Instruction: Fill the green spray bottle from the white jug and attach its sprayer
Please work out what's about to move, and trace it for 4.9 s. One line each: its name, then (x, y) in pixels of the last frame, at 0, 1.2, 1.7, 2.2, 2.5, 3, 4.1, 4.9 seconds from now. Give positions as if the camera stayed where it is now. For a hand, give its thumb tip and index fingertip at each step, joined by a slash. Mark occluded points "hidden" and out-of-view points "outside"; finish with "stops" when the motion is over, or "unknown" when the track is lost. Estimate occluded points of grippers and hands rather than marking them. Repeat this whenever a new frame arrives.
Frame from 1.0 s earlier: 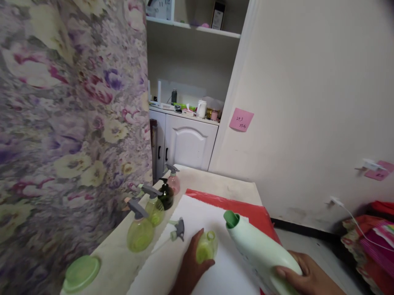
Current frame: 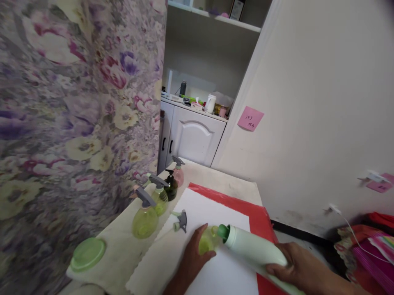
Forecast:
left hand: (210, 254)/(208, 226) (211, 255)/(208, 225) (211, 251)/(207, 224) (219, 236)/(220, 226) (219, 235)/(220, 228) stops

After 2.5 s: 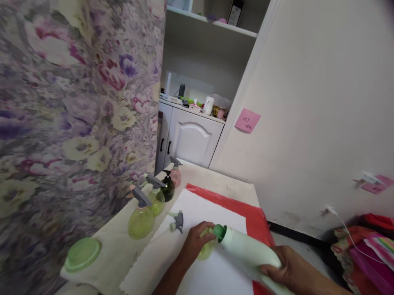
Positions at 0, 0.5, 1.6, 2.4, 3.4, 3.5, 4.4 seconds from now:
right hand: (263, 269)/(267, 273) (263, 267)/(268, 270) (264, 264)/(269, 266) stops

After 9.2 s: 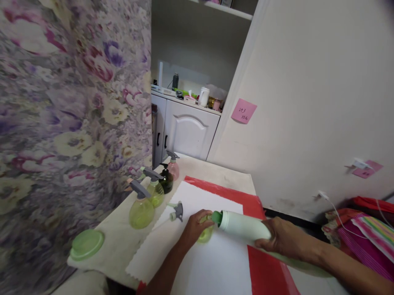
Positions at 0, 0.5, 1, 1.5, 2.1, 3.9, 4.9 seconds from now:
white detergent jug: (251, 229) (251, 229) (251, 229) (250, 235) (273, 239) (235, 208) (235, 208)
left hand: (213, 223)/(215, 217) (213, 222)/(214, 216) (213, 222)/(215, 217) (212, 221)/(214, 216) (211, 219)/(213, 216) (202, 242)/(198, 214) (184, 253)/(187, 235)
right hand: (261, 243)/(265, 243) (262, 242)/(265, 241) (261, 242)/(263, 240) (257, 245)/(263, 250) (276, 222)/(281, 235) unknown

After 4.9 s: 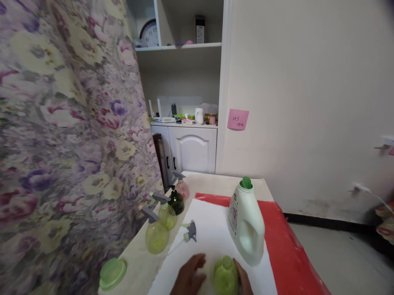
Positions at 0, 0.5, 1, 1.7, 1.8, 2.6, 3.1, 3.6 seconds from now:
gray trigger sprayer head: (191, 231) (191, 229) (198, 210) (211, 223) (213, 225) (227, 249) (224, 248) (217, 242)
left hand: (201, 274)/(203, 255) (185, 239)/(190, 238) (198, 219)/(197, 212) (220, 232)/(217, 222) (221, 235)/(218, 226) (227, 264)/(229, 249) (229, 262)/(227, 249) (226, 259)/(224, 248)

